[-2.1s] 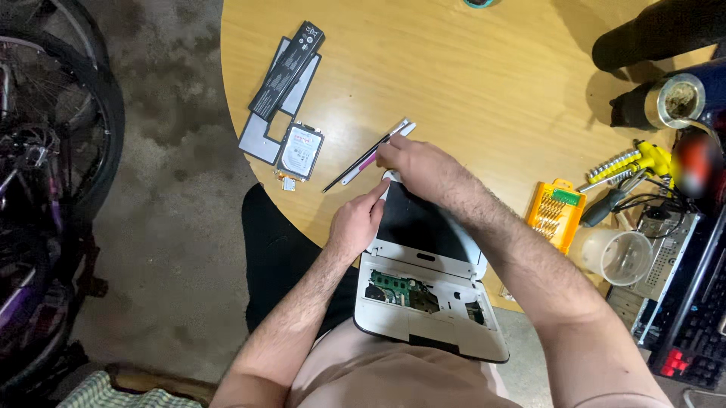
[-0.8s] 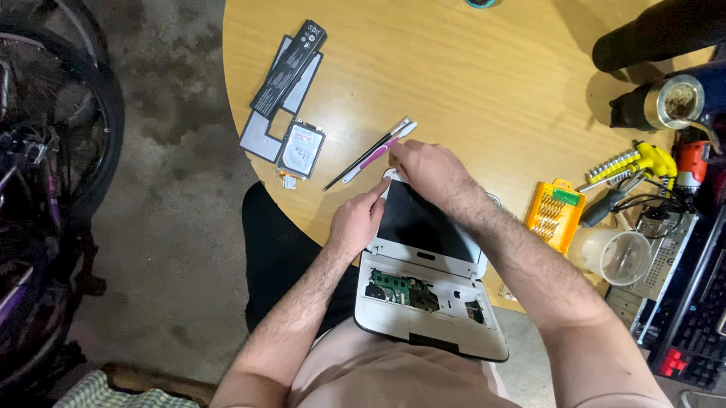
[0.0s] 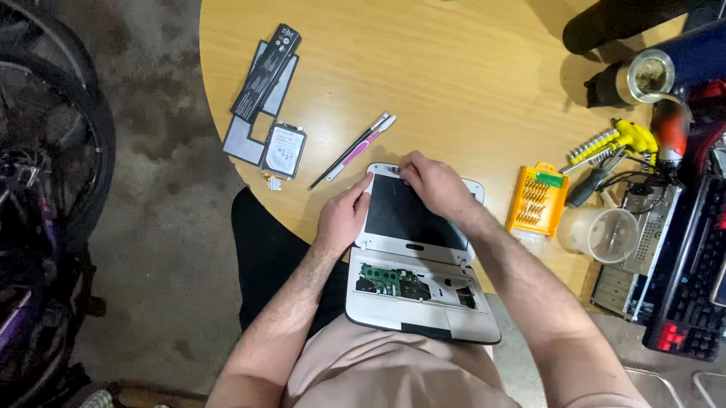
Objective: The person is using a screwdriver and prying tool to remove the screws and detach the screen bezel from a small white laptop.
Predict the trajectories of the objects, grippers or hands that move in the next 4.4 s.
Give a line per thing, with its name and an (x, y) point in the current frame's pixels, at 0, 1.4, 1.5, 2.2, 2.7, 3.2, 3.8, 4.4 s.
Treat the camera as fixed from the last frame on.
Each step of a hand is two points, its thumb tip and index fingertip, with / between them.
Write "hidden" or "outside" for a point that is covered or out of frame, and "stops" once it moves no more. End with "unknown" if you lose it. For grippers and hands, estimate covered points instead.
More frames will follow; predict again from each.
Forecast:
small white laptop: (416, 253) (416, 254) (416, 255) (400, 253) (402, 253) (407, 253) stops
orange-handled screwdriver: (406, 171) (420, 177) (438, 189) (526, 289) (518, 285) (505, 282) (487, 259) (482, 260)
left hand: (368, 196)/(373, 173) (366, 198)/(372, 175) (366, 198)/(372, 175) (350, 207)/(344, 182) (352, 206)/(351, 190) (353, 214)/(350, 195) (354, 228)/(349, 203) (354, 229)/(349, 204)
right hand: (400, 173)/(400, 167) (412, 177)/(407, 169) (432, 188)/(424, 179) (521, 289)/(523, 282) (515, 284)/(518, 283) (500, 284)/(496, 271) (478, 265)/(479, 255) (475, 265)/(477, 253)

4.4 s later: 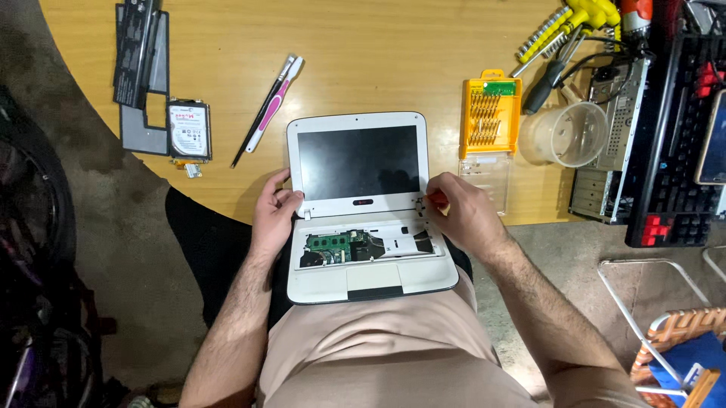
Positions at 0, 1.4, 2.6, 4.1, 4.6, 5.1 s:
orange-handled screwdriver: (436, 198) (420, 199) (419, 197) (411, 185) (423, 181) (443, 191)
left hand: (299, 197)/(289, 171) (299, 195)/(289, 170) (299, 194)/(290, 170) (402, 202)/(399, 198) (404, 199)/(396, 196) (403, 198)/(406, 194)
right hand: (430, 205)/(429, 192) (418, 204)/(411, 202) (423, 199)/(422, 196) (423, 191)/(406, 193) (411, 191)/(414, 183) (424, 193)/(441, 183)

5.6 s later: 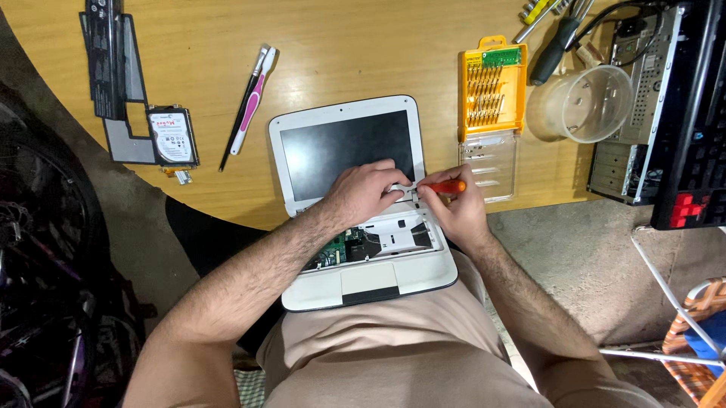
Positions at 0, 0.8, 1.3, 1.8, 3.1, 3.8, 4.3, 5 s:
orange-handled screwdriver: (440, 187) (439, 186) (446, 177) (434, 186) (417, 188) (417, 182) (421, 188) (411, 187)
left hand: (400, 192)/(405, 186) (399, 193)/(405, 184) (399, 192)/(405, 184) (399, 194)/(405, 185) (420, 197)/(411, 186) (415, 200)/(404, 189) (419, 197)/(411, 185) (412, 199)/(404, 193)
right hand: (421, 185)/(440, 181) (421, 182)/(441, 177) (425, 181)/(441, 175) (413, 187)/(435, 178) (410, 197)/(409, 186) (413, 186)/(414, 161) (407, 195)/(405, 186) (413, 186)/(407, 173)

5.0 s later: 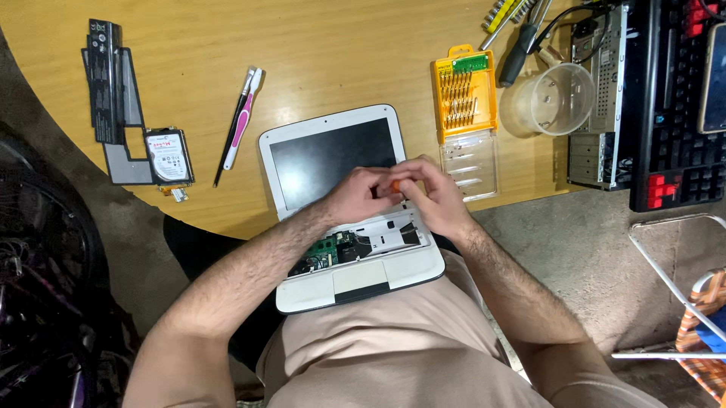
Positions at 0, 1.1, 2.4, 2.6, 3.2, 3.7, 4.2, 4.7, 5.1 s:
orange-handled screwdriver: (395, 187) (399, 190) (429, 186) (429, 187) (428, 178) (425, 190) (426, 190) (425, 192) (426, 182)
left hand: (398, 200)/(390, 195) (403, 201)/(396, 197) (379, 203)/(389, 201) (379, 204)/(391, 201) (379, 204)/(390, 200) (378, 203)/(389, 200) (309, 189)/(307, 182) (302, 214)/(283, 199) (302, 213)/(285, 199)
right hand: (396, 185)/(389, 174) (392, 200)/(388, 190) (411, 187)/(424, 181) (411, 187)/(425, 181) (410, 183)/(422, 178) (402, 188)/(420, 186) (402, 193)/(415, 185) (399, 194)/(411, 192) (405, 185)/(416, 182)

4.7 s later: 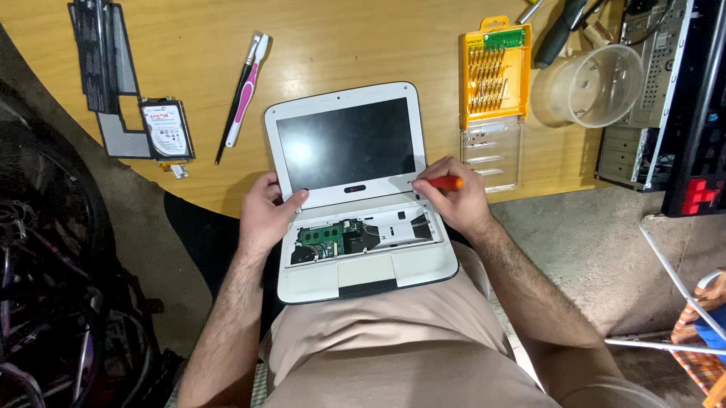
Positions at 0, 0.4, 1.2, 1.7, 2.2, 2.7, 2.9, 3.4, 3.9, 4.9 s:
orange-handled screwdriver: (441, 182) (443, 172) (442, 172) (442, 168) (442, 164) (445, 176) (447, 170) (448, 170) (449, 168) (440, 190)

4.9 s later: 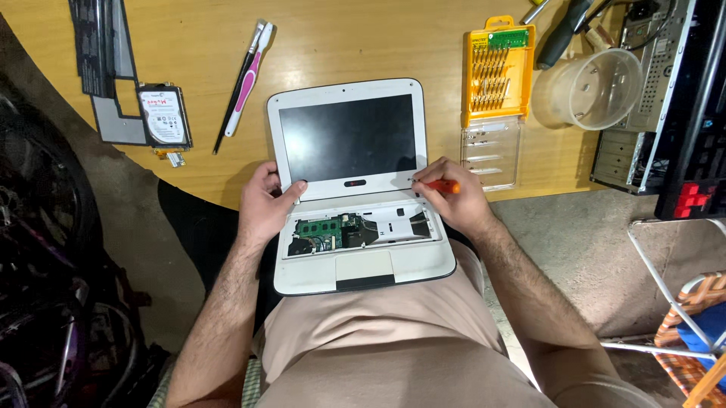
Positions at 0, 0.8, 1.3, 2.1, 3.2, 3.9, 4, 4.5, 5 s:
orange-handled screwdriver: (440, 186) (414, 174) (421, 173) (427, 167) (407, 170) (401, 169) stops
left hand: (304, 188)/(288, 169) (403, 180)/(426, 141) (410, 176)/(418, 174) (407, 174)/(403, 175) (407, 177)/(413, 178) (404, 176)/(411, 174) stops
right hand: (413, 186)/(422, 185) (408, 179)/(403, 164) (418, 176)/(414, 168) (415, 176)/(412, 162) (400, 170)/(427, 173) (423, 174)/(421, 168) (412, 176)/(412, 170) (400, 178)/(405, 176) (407, 177)/(409, 174)

